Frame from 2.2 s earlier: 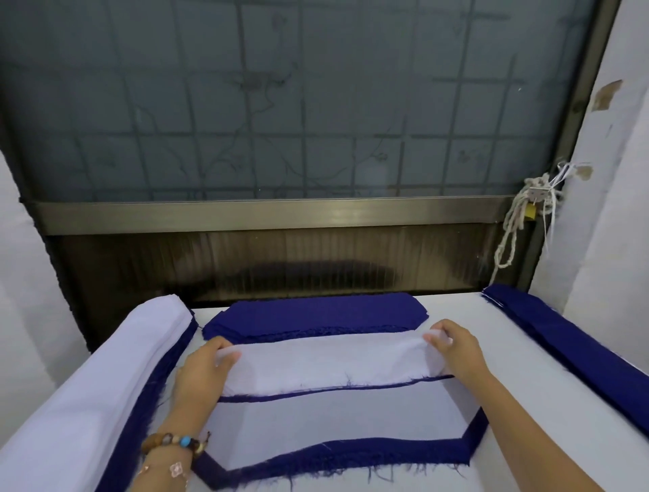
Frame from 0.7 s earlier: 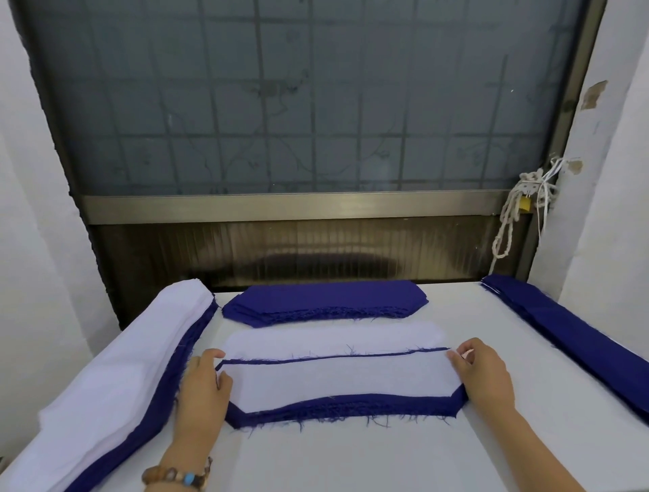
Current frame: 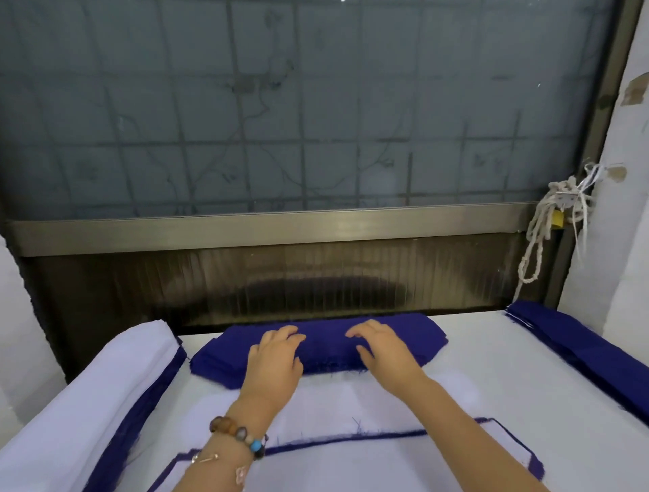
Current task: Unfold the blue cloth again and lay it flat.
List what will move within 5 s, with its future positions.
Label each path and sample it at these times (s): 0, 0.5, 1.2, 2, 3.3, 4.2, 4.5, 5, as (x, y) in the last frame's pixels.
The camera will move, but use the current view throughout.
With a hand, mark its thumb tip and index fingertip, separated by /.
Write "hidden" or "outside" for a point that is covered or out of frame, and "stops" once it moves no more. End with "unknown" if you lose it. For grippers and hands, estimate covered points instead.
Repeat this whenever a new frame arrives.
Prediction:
left hand: (298, 349)/(304, 322) (313, 323)/(310, 334) (309, 327)/(306, 312) (311, 329)/(313, 332) (300, 321)/(297, 323) (305, 324)/(304, 326) (268, 329)/(264, 325) (237, 338)/(228, 338)
right hand: (359, 342)/(347, 328) (324, 328)/(332, 326) (325, 328)/(330, 323) (328, 328)/(334, 327) (334, 323)/(339, 319) (338, 325)/(341, 320) (380, 320)/(386, 314) (420, 323)/(427, 330)

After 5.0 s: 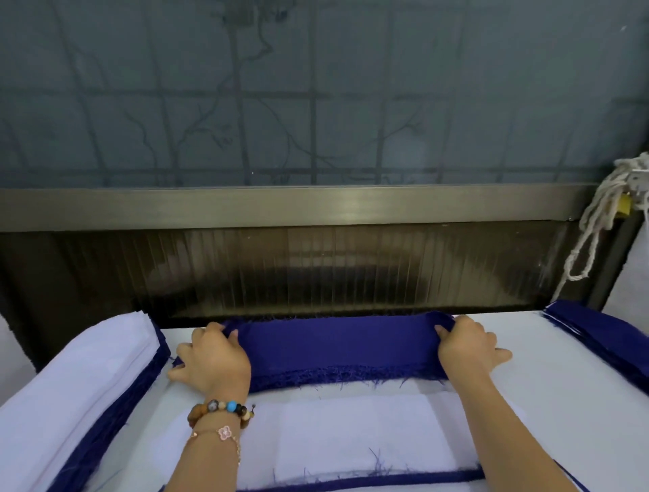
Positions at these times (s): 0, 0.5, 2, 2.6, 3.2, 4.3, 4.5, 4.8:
blue cloth piece: (340, 344) (342, 364) outside outside stops
left hand: (230, 335)/(220, 334) (178, 342)/(168, 346) outside (184, 447)/(206, 456) (312, 342)/(320, 339) (316, 325)/(321, 319) (317, 321)/(315, 322) (317, 316)/(313, 320)
right hand: (446, 324)/(454, 332) (505, 339)/(507, 357) outside (512, 435)/(500, 453) (346, 339)/(354, 345) (339, 327)/(341, 322) (346, 323)/(350, 319) (345, 323)/(351, 315)

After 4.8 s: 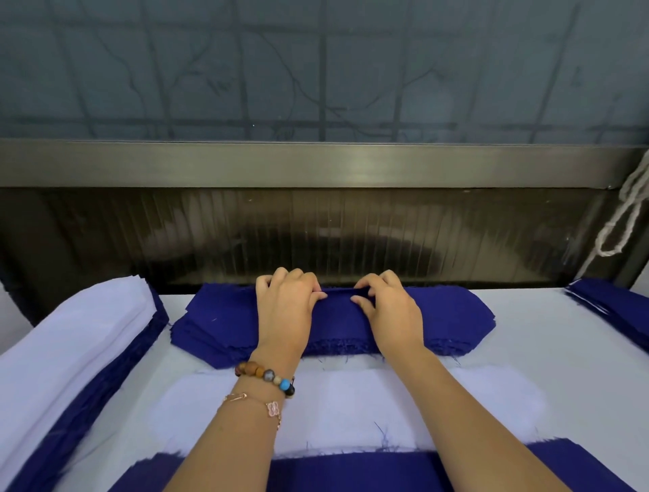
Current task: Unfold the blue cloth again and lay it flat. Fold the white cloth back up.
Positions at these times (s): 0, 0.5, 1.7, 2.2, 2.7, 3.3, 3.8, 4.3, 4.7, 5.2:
blue cloth piece: (337, 314) (339, 314) (341, 315) (347, 316) (350, 312) (352, 394) (354, 446) (359, 460) stops
left hand: (323, 285)/(318, 289) (326, 289)/(325, 283) (319, 294)/(310, 285) (241, 302)/(224, 303) (224, 275)/(225, 282) (149, 402)/(141, 389) (145, 481)/(124, 470) (192, 429)/(208, 398) (343, 382)/(349, 363) (347, 379)/(348, 368)
right hand: (353, 293)/(359, 285) (355, 295)/(363, 295) (361, 291)/(366, 288) (464, 301)/(473, 295) (486, 292)/(481, 281) (580, 389)/(567, 380) (611, 478)/(601, 483) (534, 408)/(509, 385) (360, 383)/(357, 370) (352, 383)/(361, 374)

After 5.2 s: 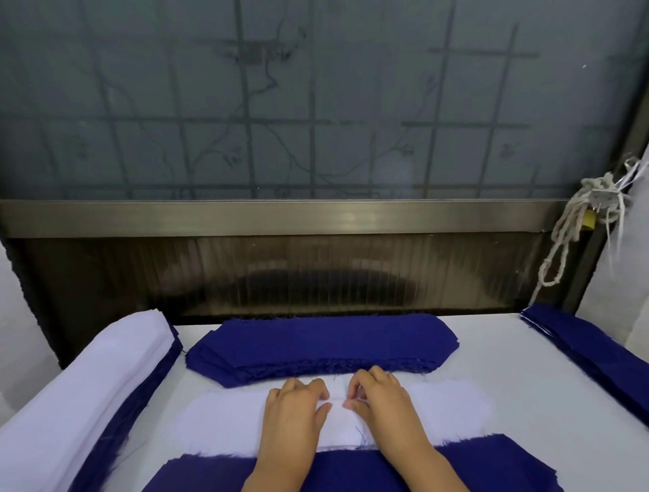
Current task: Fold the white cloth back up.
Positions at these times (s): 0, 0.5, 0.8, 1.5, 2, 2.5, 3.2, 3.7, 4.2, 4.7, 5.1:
white cloth piece: (336, 415) (335, 415) (337, 413) (335, 411) (333, 413) (345, 412) (348, 384) (350, 471) (349, 469) (352, 478) (352, 478)
left hand: (333, 392)/(334, 384) (332, 389)/(342, 367) (335, 391)/(339, 381) (339, 440)/(332, 428) (322, 396)/(306, 379) (259, 391)/(258, 385) (211, 369)/(199, 360) (198, 471)/(172, 441) (190, 480)/(173, 442) (314, 384)/(314, 366) (315, 384)/(311, 365)
right hand: (338, 397)/(346, 389) (340, 390)/(337, 361) (334, 394)/(339, 381) (337, 396)/(333, 383) (345, 390)/(352, 381) (431, 379)/(446, 374) (486, 362)/(495, 368) (509, 465)/(519, 464) (511, 458)/(534, 440) (361, 399)/(358, 382) (341, 405)/(341, 379)

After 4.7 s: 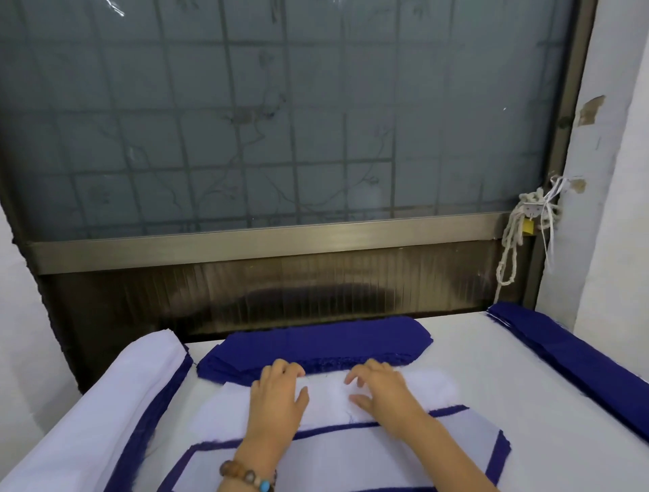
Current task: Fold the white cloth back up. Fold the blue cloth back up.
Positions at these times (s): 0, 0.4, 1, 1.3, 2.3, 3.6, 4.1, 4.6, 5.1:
white cloth piece: (329, 403) (329, 403) (327, 405) (336, 403) (337, 387) (351, 459) stops
left hand: (308, 380)/(307, 366) (309, 381)/(305, 366) (304, 384)/(306, 381) (284, 389)/(294, 369) (227, 358)/(226, 353) (218, 434)/(208, 403) (315, 342)/(318, 328) (317, 328)/(313, 317) (316, 329)/(314, 329)
right hand: (348, 389)/(345, 377) (332, 398)/(332, 377) (347, 392)/(340, 376) (412, 377)/(408, 371) (457, 363)/(459, 344) (474, 403)/(467, 386) (346, 341)/(336, 331) (329, 329)/(331, 319) (333, 329)/(333, 323)

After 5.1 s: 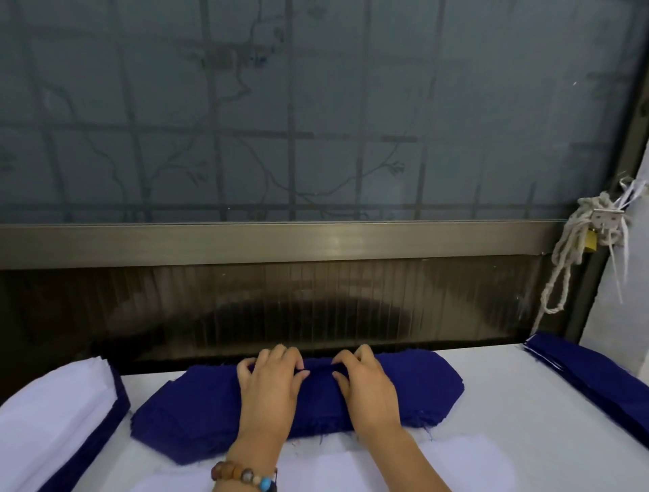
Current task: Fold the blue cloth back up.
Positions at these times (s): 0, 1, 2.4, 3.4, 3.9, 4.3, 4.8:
blue cloth piece: (312, 392) (316, 390) outside outside outside outside hidden
left hand: (308, 365)/(306, 365) (194, 386)/(172, 392) outside outside outside (230, 434)/(241, 402) (309, 374)/(309, 373)
right hand: (333, 364)/(333, 355) (433, 368)/(448, 368) outside outside outside (438, 422)/(426, 401) (316, 375)/(316, 357)

